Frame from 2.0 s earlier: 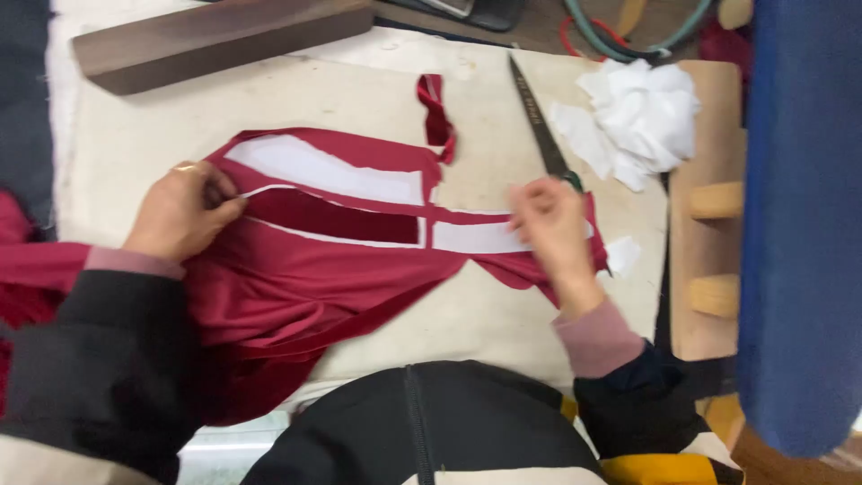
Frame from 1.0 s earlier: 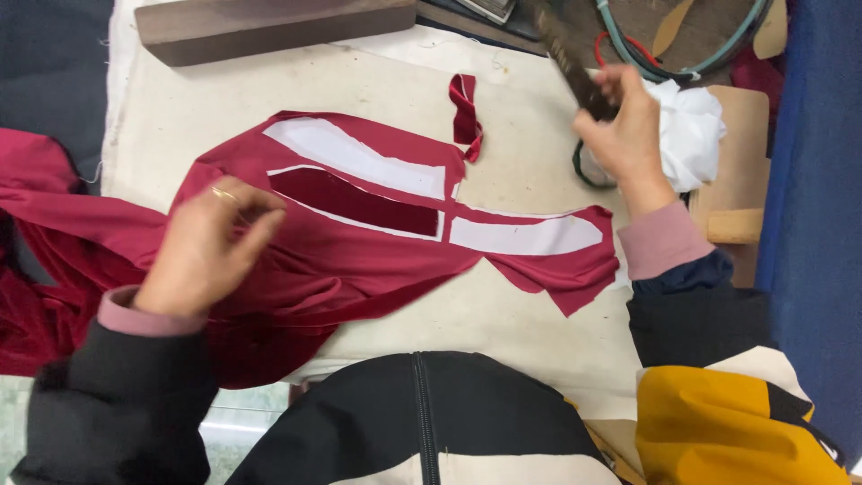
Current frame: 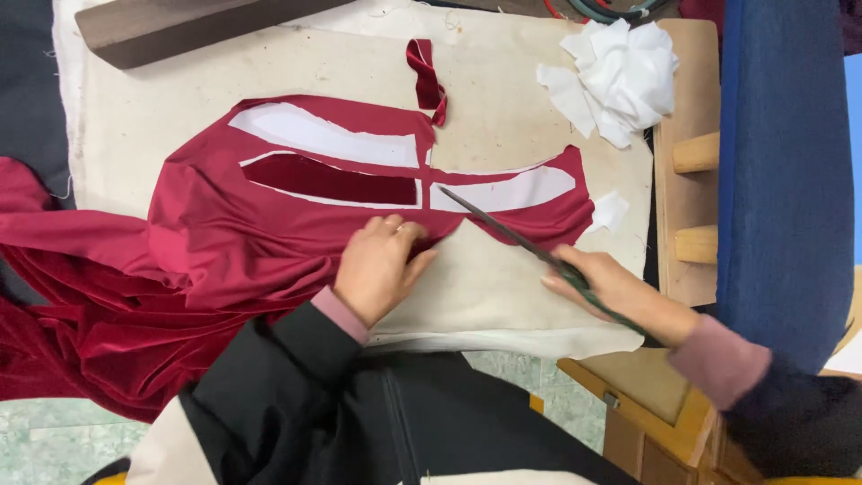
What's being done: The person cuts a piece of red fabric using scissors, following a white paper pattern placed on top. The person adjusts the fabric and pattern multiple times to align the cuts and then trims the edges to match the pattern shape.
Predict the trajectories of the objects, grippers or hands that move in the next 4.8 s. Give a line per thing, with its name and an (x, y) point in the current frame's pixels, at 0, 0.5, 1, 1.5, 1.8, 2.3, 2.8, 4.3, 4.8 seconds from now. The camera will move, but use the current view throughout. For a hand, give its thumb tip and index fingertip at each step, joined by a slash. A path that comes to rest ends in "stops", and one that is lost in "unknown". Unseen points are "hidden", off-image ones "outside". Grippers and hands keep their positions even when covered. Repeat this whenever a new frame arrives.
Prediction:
large green-handled scissors: (552, 263) (554, 258) (528, 231) (521, 231) (520, 253) (452, 297) (418, 294) (414, 282) (496, 239)
large red fabric with white pattern strips: (249, 236) (251, 230) (248, 230) (252, 229) (252, 226) (241, 208) (231, 199) (228, 196) (242, 212)
left hand: (431, 254)/(422, 236) (407, 270)/(404, 259) (409, 271)/(408, 262) (410, 271)/(408, 262) (376, 265)/(373, 254) (384, 227)/(395, 194) (372, 211)/(391, 190) (375, 212)/(392, 186) (400, 236)/(396, 194)
right hand: (544, 284)/(548, 274) (565, 270)/(542, 268) (528, 242)/(537, 255) (520, 244)/(544, 252) (517, 271)/(531, 281) (453, 311)/(440, 336) (417, 302)/(399, 322) (403, 292)/(396, 316) (500, 246)/(513, 283)

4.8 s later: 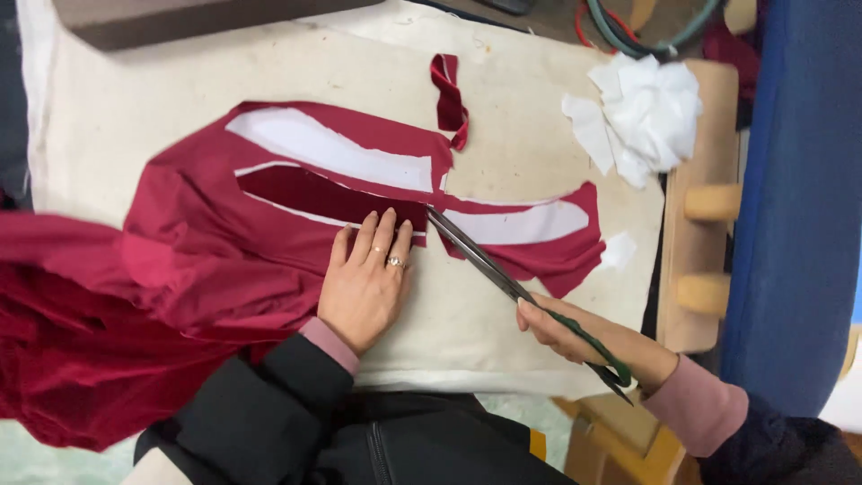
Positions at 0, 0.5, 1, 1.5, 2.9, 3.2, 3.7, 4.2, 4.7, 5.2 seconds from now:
large green-handled scissors: (519, 292) (536, 241) (528, 220) (525, 219) (507, 218) (505, 218) (502, 218) (500, 220) (489, 222) (469, 222)
large red fabric with white pattern strips: (236, 240) (235, 253) (235, 253) (235, 253) (235, 253) (235, 253) (232, 260) (223, 265) stops
left hand: (406, 268)/(406, 223) (421, 259)/(417, 220) (417, 255)/(414, 222) (415, 256)/(414, 221) (413, 256)/(413, 221) (412, 253)/(412, 222) (381, 210)/(369, 210) (372, 210)/(304, 174) (368, 208)/(304, 172) unknown
right hand: (520, 298)/(528, 334) (536, 246)/(560, 275) (526, 233)/(542, 245) (523, 228)/(551, 243) (498, 230)/(521, 237) (495, 231)/(521, 237) (493, 231)/(523, 238) (493, 228)/(521, 239) (478, 237)/(507, 249) (464, 235)/(494, 250)

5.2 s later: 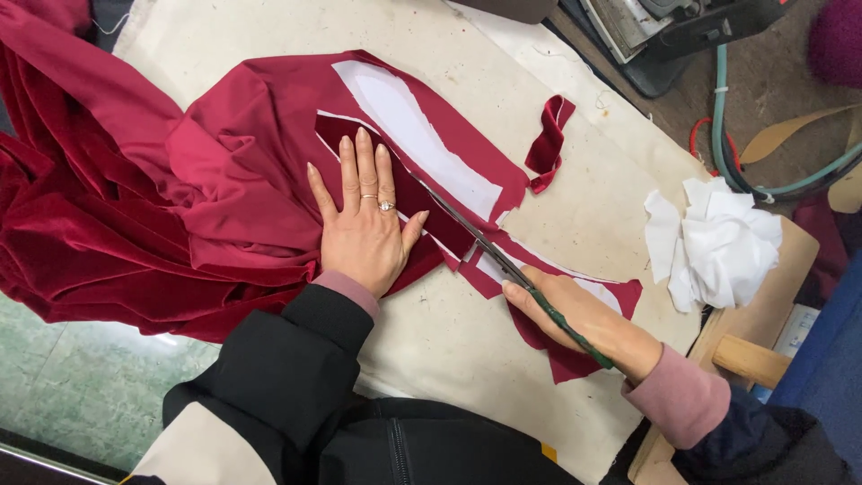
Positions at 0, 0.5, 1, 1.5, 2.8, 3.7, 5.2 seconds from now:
large green-handled scissors: (515, 272) (505, 270) (492, 267) (481, 261) (483, 247) (483, 244) (487, 231)
right hand: (506, 282)/(525, 311) (499, 281)/(514, 312) (479, 275)/(498, 308) (468, 270)/(486, 303) (469, 255)/(486, 292) (465, 256)/(487, 284) (476, 234)/(489, 270)

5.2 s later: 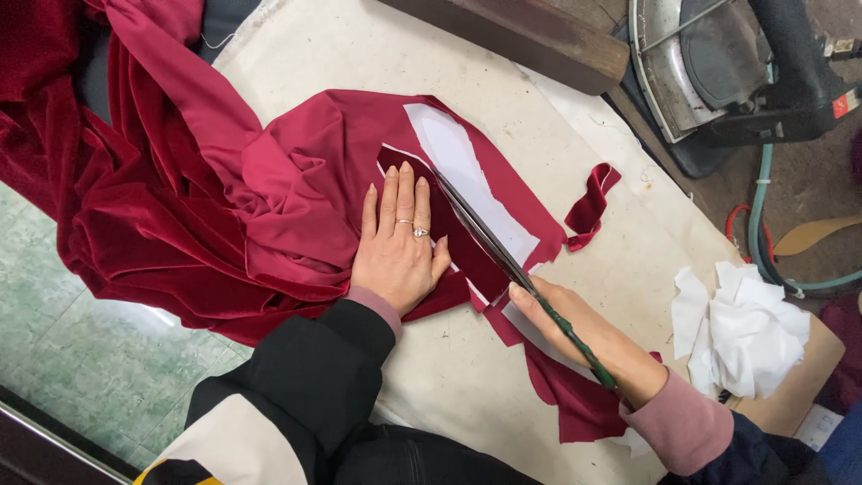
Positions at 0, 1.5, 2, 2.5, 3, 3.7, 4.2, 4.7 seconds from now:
large green-handled scissors: (521, 278) (534, 238) (536, 229) (534, 204) (533, 195) (521, 175) (588, 235) (616, 388)
left hand: (443, 238)/(424, 179) (444, 238)/(424, 176) (443, 239)/(420, 175) (444, 239)/(418, 177) (443, 239)/(417, 177) (441, 240)/(417, 178) (445, 238)/(420, 177) (460, 294)/(441, 246)
right hand: (512, 280)/(516, 316) (519, 247)/(545, 278) (523, 239)/(549, 266) (522, 215)/(553, 239) (528, 209)/(558, 227) (512, 190)/(544, 202) (582, 259)/(615, 271) (642, 432)/(617, 388)

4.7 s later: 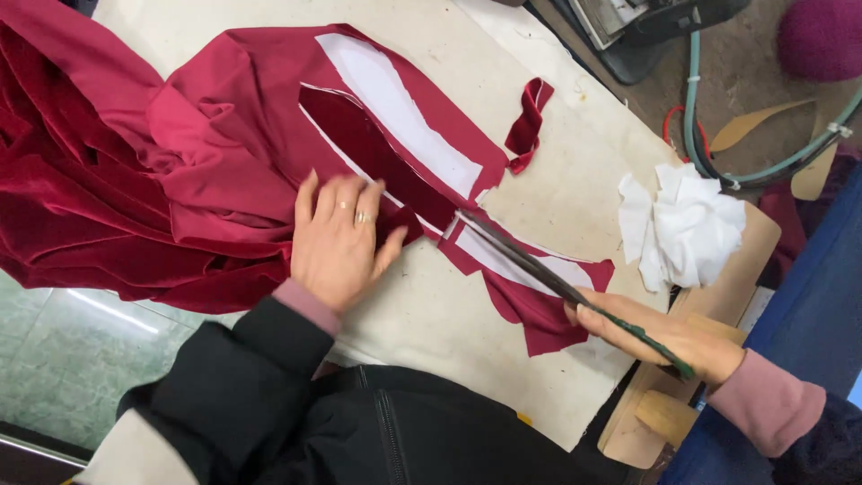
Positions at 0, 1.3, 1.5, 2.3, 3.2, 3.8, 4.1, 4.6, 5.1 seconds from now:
large green-handled scissors: (568, 294) (517, 286) (517, 289) (509, 284) (477, 264) (451, 250) (440, 248) (418, 235) (391, 226)
large red fabric with white pattern strips: (253, 168) (260, 177) (259, 176) (257, 178) (253, 179) (251, 173) (254, 172) (250, 167) (267, 148)
left hand: (406, 226)/(379, 181) (399, 273)/(396, 267) (400, 273)/(397, 266) (402, 272)/(397, 266) (402, 271)/(399, 263) (397, 270)/(395, 262) (385, 270)/(383, 261) (352, 273)/(339, 262) (253, 167)/(256, 155)
right hand: (592, 326)/(571, 295) (514, 306)/(519, 310) (514, 307)/(522, 315) (500, 294)/(520, 322) (462, 270)/(488, 300) (443, 256)/(468, 284) (429, 255)/(452, 286) (406, 250)/(434, 273) (376, 233)/(395, 272)

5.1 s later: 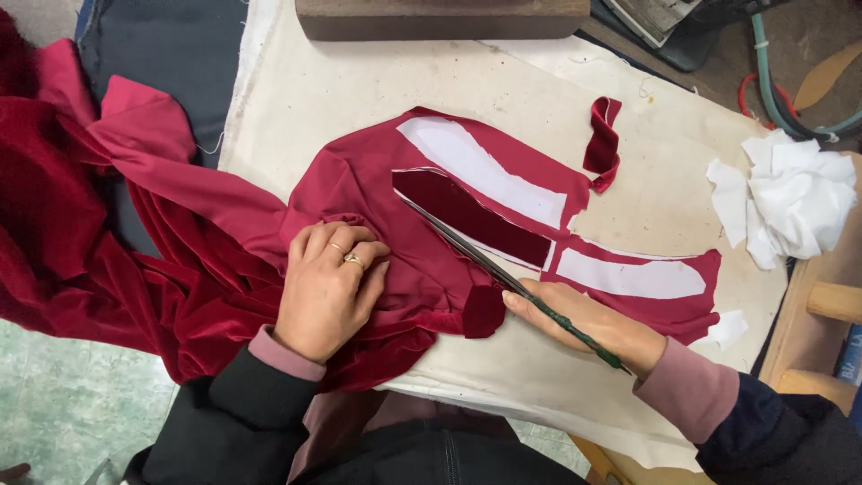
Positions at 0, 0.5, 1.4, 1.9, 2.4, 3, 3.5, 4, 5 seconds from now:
large green-handled scissors: (512, 283) (503, 288) (488, 292) (462, 317) (403, 327) (390, 321) (458, 375) (718, 234) (728, 201)
large red fabric with white pattern strips: (377, 236) (386, 250) (354, 239) (319, 228) (336, 283) (334, 284) (338, 285) (368, 266) (369, 285)
left hand: (385, 264)/(384, 252) (381, 258)/(383, 248) (441, 283)/(421, 267) (391, 264)/(376, 260) (354, 241)/(344, 245) (352, 248)/(343, 248) (370, 255)/(354, 253) (387, 236)/(378, 232) (421, 216)/(425, 178)
right hand: (503, 294)/(524, 324) (492, 297)/(516, 327) (477, 295)/(500, 331) (447, 313)/(453, 353) (396, 338)/(382, 353) (382, 314)/(377, 357) (433, 382)/(445, 392) (685, 263)/(728, 237) (528, 272)/(543, 249)

